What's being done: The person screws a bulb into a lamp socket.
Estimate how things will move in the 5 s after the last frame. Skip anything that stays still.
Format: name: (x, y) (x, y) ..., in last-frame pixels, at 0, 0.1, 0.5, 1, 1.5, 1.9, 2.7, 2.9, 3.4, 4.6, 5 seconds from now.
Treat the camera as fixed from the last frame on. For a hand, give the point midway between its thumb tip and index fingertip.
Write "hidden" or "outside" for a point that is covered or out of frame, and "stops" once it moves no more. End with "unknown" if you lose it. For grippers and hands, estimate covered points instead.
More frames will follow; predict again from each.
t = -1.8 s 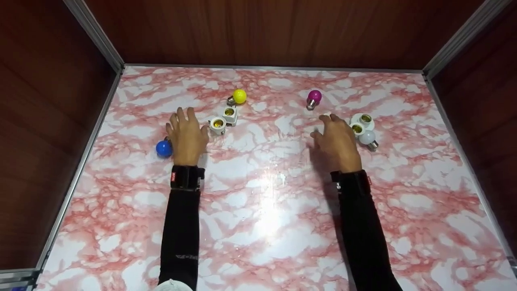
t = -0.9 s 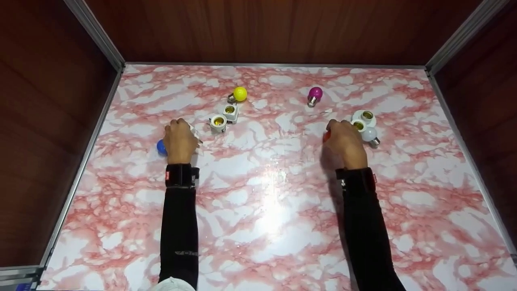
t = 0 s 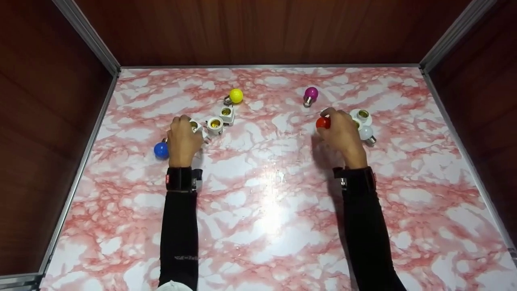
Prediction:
red light bulb: (323, 124) (323, 121) (324, 113) (319, 105) (302, 109) (288, 118) (279, 125) (280, 124) (283, 121) (287, 111) (290, 109)
square white socket with red switch: (195, 128) (198, 126) (204, 125) (224, 118) (242, 119) (251, 123) (259, 126) (260, 126) (263, 124) (266, 111) (269, 109)
left hand: (198, 125) (202, 123) (208, 122) (230, 115) (248, 115) (257, 119) (266, 122) (268, 121) (269, 118) (272, 108) (275, 106)
right hand: (324, 119) (325, 117) (327, 108) (320, 98) (304, 106) (292, 117) (282, 124) (284, 123) (287, 121) (291, 110) (293, 106)

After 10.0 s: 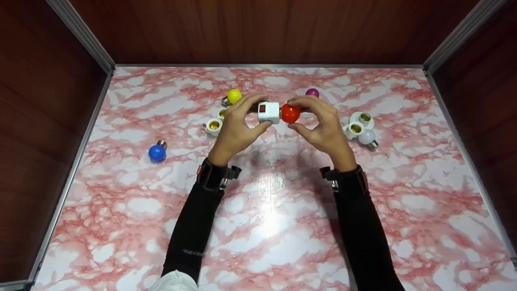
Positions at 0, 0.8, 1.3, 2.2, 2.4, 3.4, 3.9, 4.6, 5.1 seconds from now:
red light bulb: (290, 113) (291, 112) (292, 113) (292, 110) (292, 110) (291, 111) (288, 111) (284, 117) (286, 125)
square white socket with red switch: (269, 112) (270, 113) (271, 113) (270, 110) (271, 110) (270, 111) (269, 118) (273, 128) (277, 134)
left hand: (274, 107) (275, 109) (277, 108) (276, 107) (277, 107) (276, 108) (276, 116) (277, 119) (283, 129)
right hand: (293, 112) (293, 109) (294, 111) (294, 108) (295, 108) (295, 109) (295, 108) (299, 112) (330, 111)

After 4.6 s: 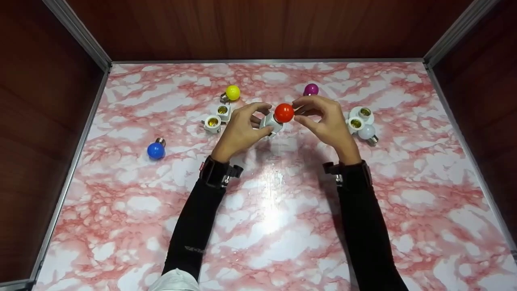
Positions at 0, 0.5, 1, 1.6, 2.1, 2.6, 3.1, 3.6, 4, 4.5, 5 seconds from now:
red light bulb: (284, 113) (285, 121) (288, 128) (294, 140) stops
square white socket with red switch: (272, 124) (276, 130) (282, 137) (289, 150) (291, 153) stops
blue light bulb: (156, 150) (156, 150) (156, 150) (156, 150) (156, 150) (156, 150) (156, 150) (156, 150) (168, 137) (183, 120) (198, 107)
round white plug-in socket: (355, 124) (353, 124) (352, 123) (352, 124) (352, 124) (353, 124) (352, 124) (352, 123) (353, 123) (353, 117) (358, 106)
left hand: (276, 115) (282, 125) (286, 133) (292, 145) (293, 149) (291, 149) (242, 121) (167, 136) (171, 140) (188, 120) (206, 101)
right hand: (298, 108) (330, 106) (356, 114) (355, 121) (356, 121) (355, 122) (353, 122) (354, 122) (354, 122) (355, 115) (362, 103)

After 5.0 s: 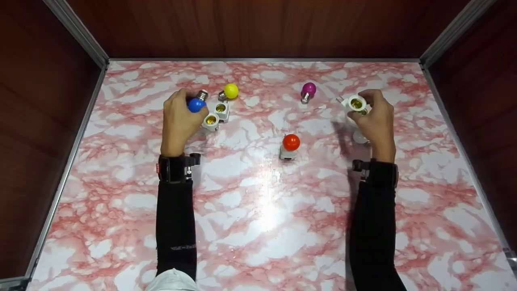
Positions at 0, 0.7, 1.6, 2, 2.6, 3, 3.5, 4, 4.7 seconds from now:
blue light bulb: (196, 104) (213, 100) (236, 100) (252, 101) (271, 107) stops
round white plug-in socket: (355, 105) (355, 96) (334, 94) (315, 97) (301, 104) (297, 107) stops
left hand: (204, 99) (223, 94) (244, 96) (261, 96) (280, 103) stops
right hand: (359, 102) (360, 89) (341, 93) (323, 96) (303, 101) (299, 104) stops

